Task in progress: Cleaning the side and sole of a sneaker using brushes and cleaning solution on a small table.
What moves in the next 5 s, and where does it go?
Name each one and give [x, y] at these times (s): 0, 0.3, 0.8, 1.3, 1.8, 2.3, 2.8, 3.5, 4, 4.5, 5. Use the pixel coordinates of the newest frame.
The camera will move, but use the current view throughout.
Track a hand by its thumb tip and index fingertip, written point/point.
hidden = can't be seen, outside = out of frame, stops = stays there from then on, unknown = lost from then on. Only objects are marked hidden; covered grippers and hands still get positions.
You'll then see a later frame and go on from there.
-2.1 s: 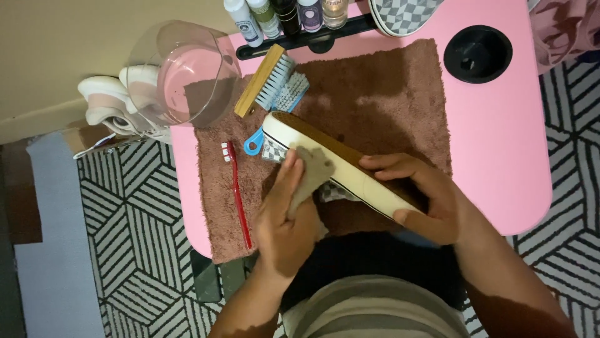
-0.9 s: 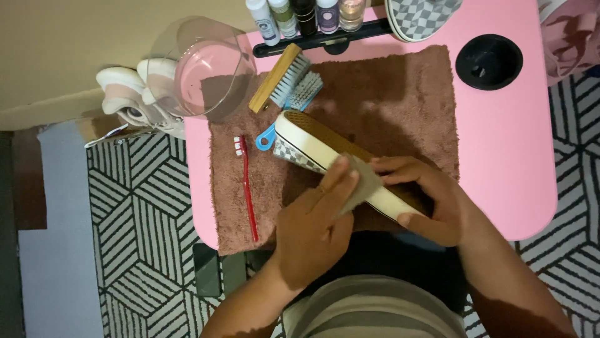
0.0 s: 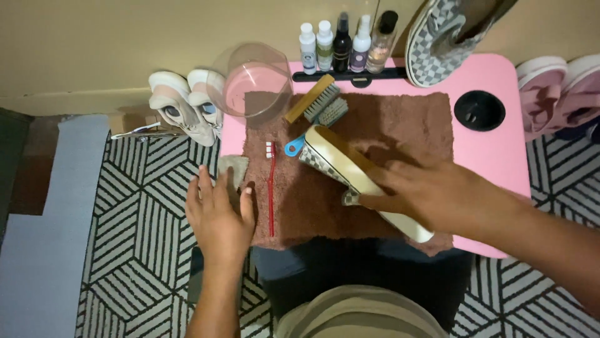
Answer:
checkered slip-on sneaker: [358, 178] [354, 178] [371, 197] [408, 165] [398, 143] [396, 143] [397, 142] [406, 144] stops
red toothbrush: [271, 187] [271, 187] [268, 179] [259, 166] [216, 114] [226, 89] [225, 88] [268, 115] [339, 141] [347, 147] [351, 146]
left hand: [247, 190]/[225, 171] [273, 199]/[258, 181] [271, 195]/[267, 190] [249, 194]/[251, 188] [205, 139]/[200, 131] [214, 99]/[217, 99] [213, 97]/[216, 99] [254, 140]/[261, 130] [327, 162]/[331, 142] [334, 163]/[340, 151] [327, 162]/[339, 151]
right hand: [417, 233]/[362, 181] [413, 202]/[343, 190] [406, 171]/[376, 194] [410, 183]/[413, 156] [398, 161]/[392, 129] [396, 168]/[390, 142] [394, 165]/[398, 139] [396, 161]/[409, 134] [396, 161]/[405, 138] stops

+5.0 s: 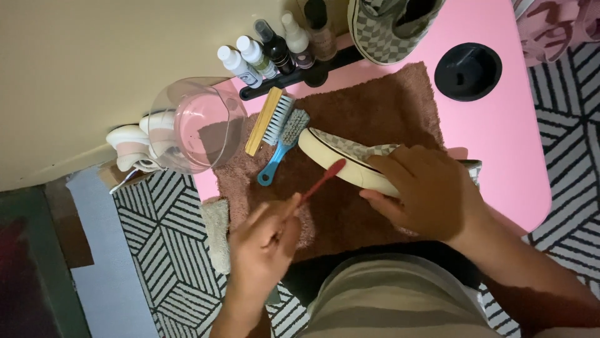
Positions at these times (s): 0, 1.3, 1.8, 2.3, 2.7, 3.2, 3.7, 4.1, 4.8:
red toothbrush: [313, 189] [318, 196] [291, 182] [321, 197] [327, 202] [307, 189] [319, 197] [302, 188] [294, 179]
left hand: [293, 215]/[300, 203] [297, 224]/[302, 206] [274, 213]/[275, 191] [300, 223]/[302, 205] [302, 221]/[308, 209] [286, 211]/[290, 202] [297, 213]/[301, 204] [292, 209]/[294, 200] [284, 201]/[285, 187]

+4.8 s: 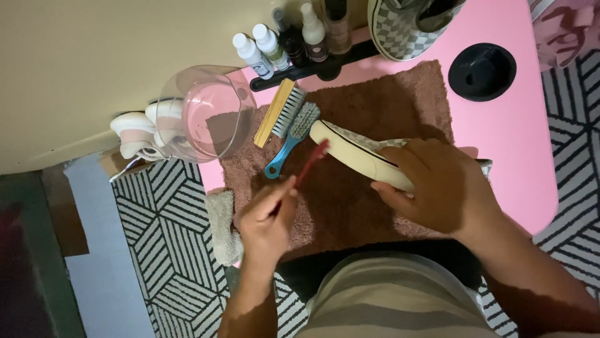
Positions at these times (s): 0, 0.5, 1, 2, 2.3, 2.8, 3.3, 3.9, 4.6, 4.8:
red toothbrush: [304, 172] [292, 155] [291, 153] [289, 149] [287, 148] [307, 172] [293, 160] [301, 167] [307, 170] [300, 164]
left hand: [292, 194]/[294, 180] [279, 184]/[279, 166] [272, 181]/[278, 159] [264, 171]/[275, 153] [267, 173]/[273, 155] [294, 198]/[298, 182] [286, 188]/[287, 174] [296, 192]/[299, 182] [302, 198]/[302, 186] [295, 192]/[292, 178]

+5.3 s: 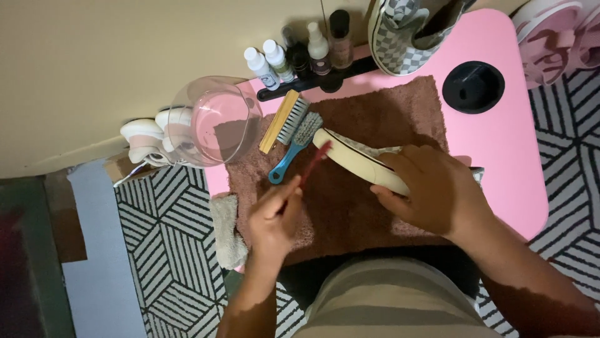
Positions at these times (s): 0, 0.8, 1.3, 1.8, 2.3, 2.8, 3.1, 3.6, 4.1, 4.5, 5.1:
red toothbrush: [308, 171] [297, 160] [296, 160] [292, 149] [291, 150] [298, 161] [302, 163] [298, 155] [299, 161] [290, 154] [299, 169]
left hand: [299, 195]/[298, 180] [287, 186]/[288, 172] [282, 187]/[288, 171] [271, 170]/[280, 152] [270, 172]/[281, 156] [272, 180]/[285, 164] [273, 187]/[287, 170] [274, 184]/[288, 166] [277, 187]/[289, 171] [272, 183]/[282, 166] [283, 195]/[288, 179]

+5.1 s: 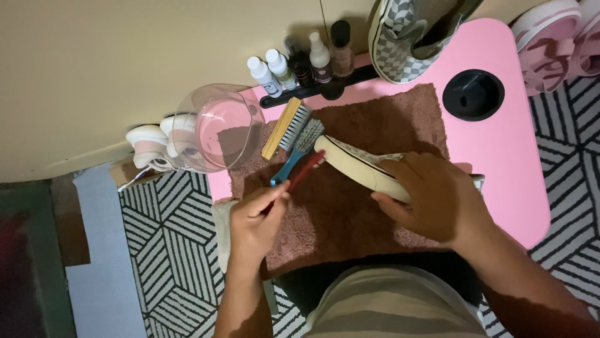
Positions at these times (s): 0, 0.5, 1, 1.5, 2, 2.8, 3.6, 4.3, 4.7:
red toothbrush: [300, 176] [298, 174] [325, 194] [313, 184] [317, 188] [332, 201] [337, 205] [329, 193] [332, 193]
left hand: [284, 201]/[289, 185] [286, 199]/[292, 183] [306, 217]/[314, 203] [302, 203]/[302, 195] [304, 206]/[308, 199] [319, 212]/[319, 212] [314, 221]/[319, 216] [307, 217]/[312, 204] [308, 215]/[314, 204]
right hand: [375, 191]/[383, 165] [375, 191]/[383, 165] [376, 193]/[382, 165] [379, 194]/[382, 163] [377, 194]/[382, 164] [377, 194]/[382, 164] [373, 198]/[380, 171] [371, 205]/[376, 174] [370, 203]/[376, 174]

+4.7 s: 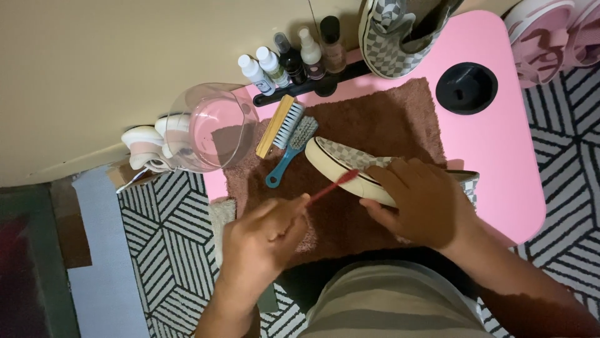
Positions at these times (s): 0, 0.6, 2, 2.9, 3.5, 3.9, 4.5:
red toothbrush: [324, 192] [335, 198] [294, 169] [294, 162] [293, 167] [294, 164] [241, 207]
left hand: [301, 214]/[307, 203] [305, 219]/[316, 206] [285, 193]/[284, 182] [283, 184]/[287, 174] [281, 191]/[283, 178] [281, 190]/[287, 181] [241, 232]/[236, 216]

